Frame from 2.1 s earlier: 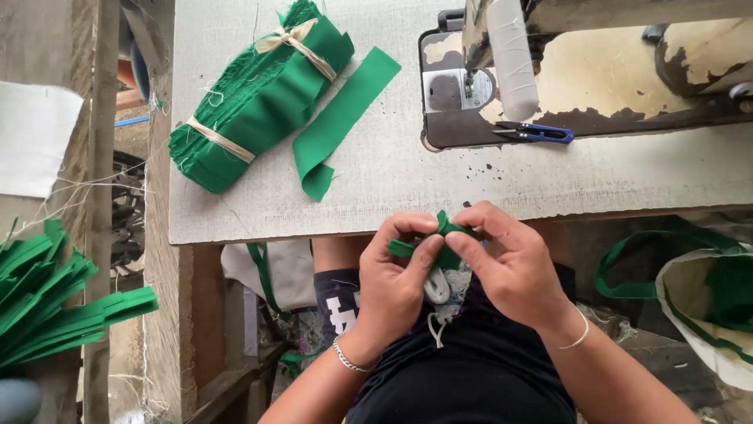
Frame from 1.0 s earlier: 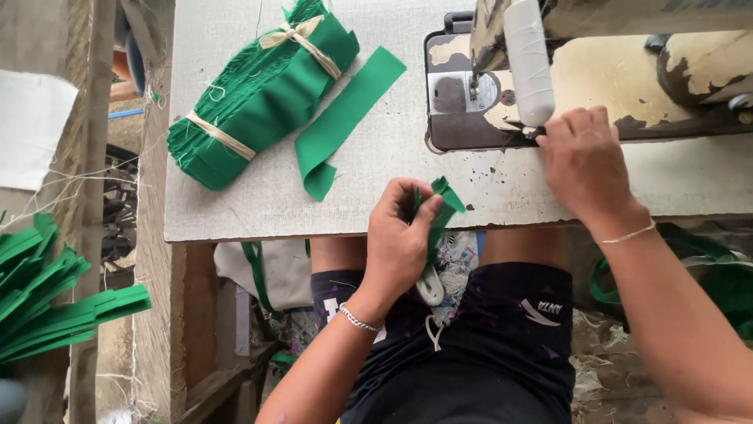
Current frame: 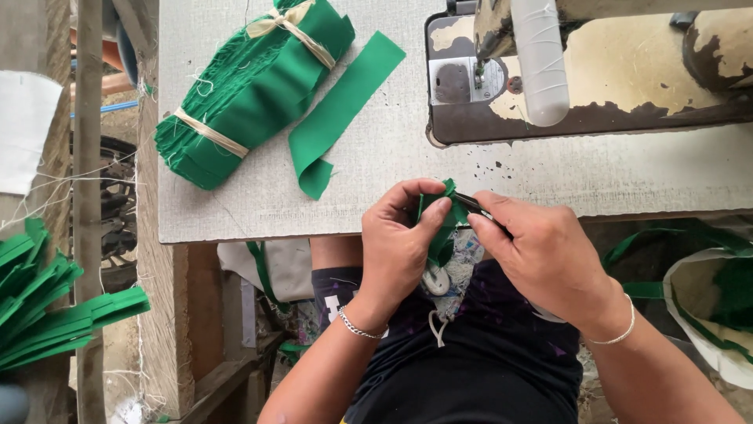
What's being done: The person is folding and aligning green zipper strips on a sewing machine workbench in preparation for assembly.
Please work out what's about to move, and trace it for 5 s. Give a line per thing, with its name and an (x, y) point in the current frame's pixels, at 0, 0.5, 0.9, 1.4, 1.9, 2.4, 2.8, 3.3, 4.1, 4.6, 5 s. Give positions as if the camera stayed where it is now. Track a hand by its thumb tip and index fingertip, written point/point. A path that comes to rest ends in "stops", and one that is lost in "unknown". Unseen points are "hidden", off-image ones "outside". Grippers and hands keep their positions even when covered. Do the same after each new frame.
green zipper with fabric strip: (447, 224) (447, 218) (454, 228) (454, 223) (463, 244) (462, 251) (461, 244) (448, 252) (444, 233) (449, 232) (441, 240)
blue thread snips: (480, 210) (482, 210) (482, 201) (506, 205) (495, 228) (499, 222) (492, 215) (472, 231) (472, 229) (479, 229) (544, 145)
left hand: (446, 202)/(442, 191) (452, 206)/(447, 195) (454, 209)/(452, 197) (455, 209)/(453, 203) (451, 212)/(457, 225) (440, 211)/(448, 216) (449, 221)/(451, 218) (430, 209)/(437, 211) (428, 212)/(433, 211) (437, 214)/(440, 210) (429, 208)/(435, 200)
right hand: (476, 222)/(475, 197) (475, 223)/(474, 198) (481, 214)/(480, 196) (474, 207)/(463, 204) (470, 228)/(460, 235) (463, 224)/(463, 223) (465, 212)/(455, 223) (455, 226)/(461, 232) (464, 230)/(459, 212) (470, 229)/(464, 216) (532, 149)/(547, 125)

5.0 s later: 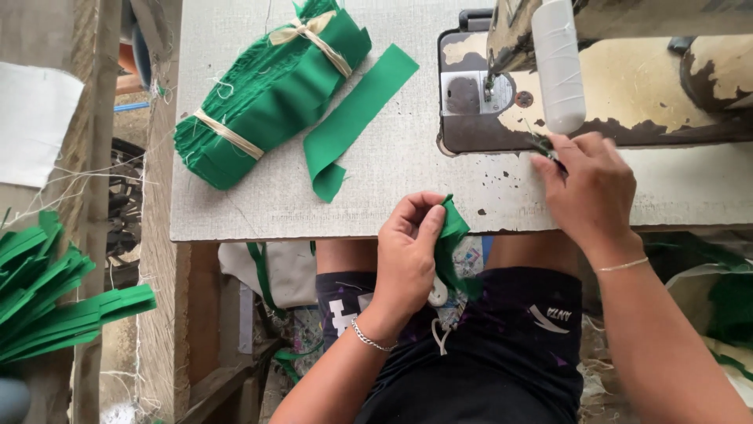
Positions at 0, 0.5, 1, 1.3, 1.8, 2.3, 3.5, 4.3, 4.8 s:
green zipper with fabric strip: (451, 241) (458, 227) (464, 253) (465, 240) (452, 235) (455, 242) (449, 240) (442, 241) (457, 244)
blue thread snips: (549, 153) (569, 144) stops
left hand: (439, 210)/(445, 203) (446, 211)/(443, 212) (442, 221)/(445, 224) (455, 223)/(460, 237) (433, 205)/(439, 215) (436, 204)/(440, 216) (462, 215)/(461, 198) (460, 204)/(453, 206) (464, 212)/(460, 211)
right hand: (538, 157)/(552, 135) (469, 213)/(457, 209) (466, 236)/(462, 235) (469, 237)/(464, 250) (462, 225)/(456, 215) (460, 216)/(452, 221) (470, 202)/(459, 209) (455, 223)/(454, 223) (459, 220)/(474, 240)

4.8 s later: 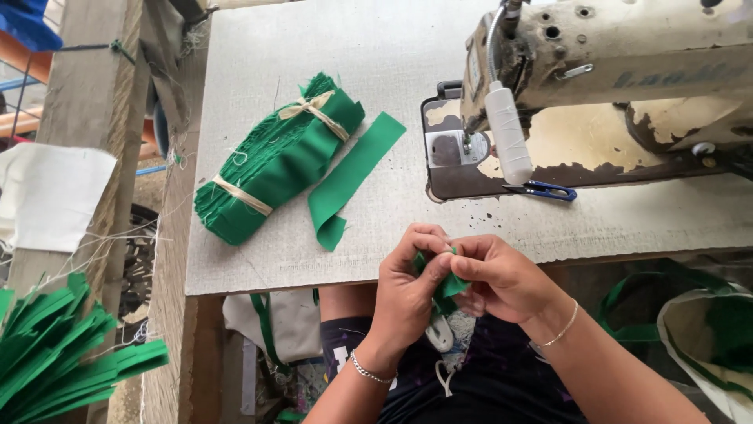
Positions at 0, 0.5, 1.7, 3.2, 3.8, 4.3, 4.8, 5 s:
green zipper with fabric strip: (448, 283) (470, 268) (447, 271) (453, 260) stops
left hand: (451, 254)/(448, 253) (463, 221)/(469, 235) (428, 241)/(439, 246) (440, 226)/(446, 245) (453, 245)/(450, 236) (445, 250)/(442, 238) (455, 252)/(451, 249) (453, 248)/(449, 248)
right hand: (449, 260)/(464, 278) (474, 248)/(475, 272) (454, 248)/(450, 257) (447, 272)/(453, 265) (460, 261)/(462, 235) (474, 233)/(466, 236) (470, 241)/(463, 215) (465, 259)/(458, 215)

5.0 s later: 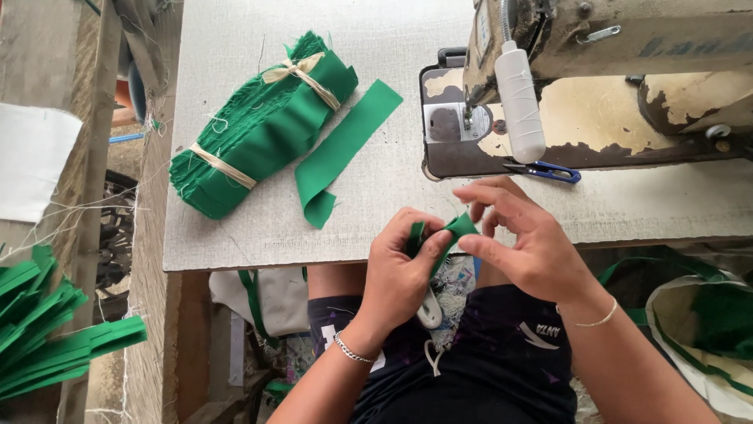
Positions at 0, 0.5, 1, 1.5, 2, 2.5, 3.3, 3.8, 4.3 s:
left hand: (449, 230)/(445, 230) (448, 232)/(449, 233) (443, 223)/(447, 224) (457, 211)/(459, 210) (451, 206)/(452, 201) (460, 214)/(460, 207) (459, 219)/(461, 215) (455, 217)/(456, 215) (460, 220)/(462, 219)
right hand: (461, 242)/(456, 195) (460, 217)/(448, 219) (463, 211)/(451, 215) (472, 201)/(456, 192) (469, 206)/(459, 197) (478, 201)/(462, 212) (479, 202)/(467, 230) (498, 194)/(466, 200) (472, 214)/(464, 222)

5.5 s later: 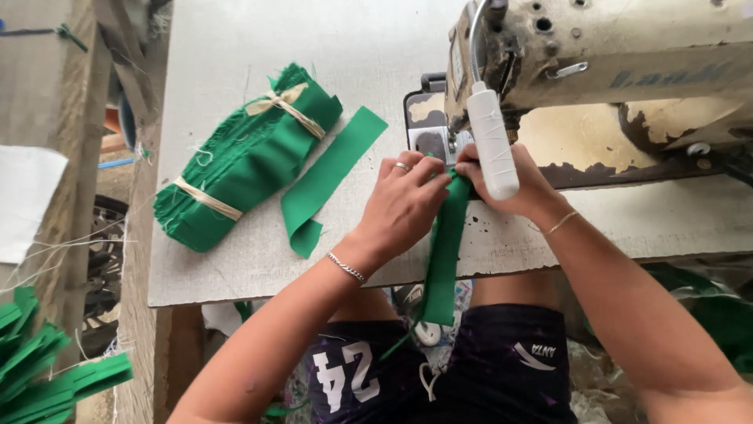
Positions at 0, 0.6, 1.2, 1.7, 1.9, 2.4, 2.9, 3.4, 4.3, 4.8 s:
green zipper with fabric strip: (445, 245) (457, 238) (456, 242) (460, 247) (460, 249) (466, 245) (462, 248) (464, 251) (466, 241) (457, 243)
left hand: (446, 186)/(451, 180) (444, 152)/(440, 143) (445, 159)/(441, 158) (446, 151)/(440, 153) (452, 144)/(442, 148) (456, 168)/(449, 163) (447, 169)/(442, 164) (427, 133)/(422, 138) (458, 162)/(455, 147) (429, 179)/(432, 179)
right hand: (461, 162)/(457, 163) (454, 162)/(455, 158) (477, 165)/(483, 179) (469, 163)/(485, 172) (471, 164)/(486, 174) (465, 164)/(464, 164) (462, 162)/(462, 165) (464, 164)/(463, 164) (470, 170)/(467, 160) (467, 172)/(468, 171)

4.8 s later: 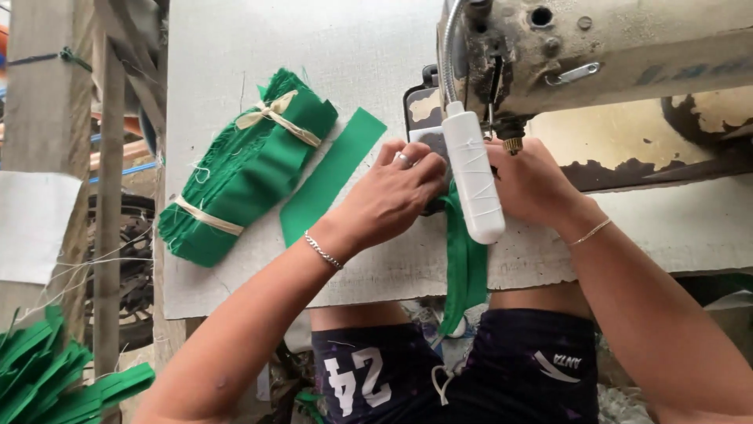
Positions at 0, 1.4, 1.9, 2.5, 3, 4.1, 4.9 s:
left hand: (430, 187)/(434, 187) (463, 224)/(452, 184) (471, 225)/(455, 183) (452, 227)/(452, 172) (456, 224)/(453, 169) (455, 222)/(457, 165) (456, 224)/(457, 175)
right hand: (476, 175)/(477, 173) (496, 152)/(501, 175) (488, 160)/(505, 168) (503, 176)/(495, 168) (510, 166)/(521, 195) (638, 155)/(662, 119) unknown

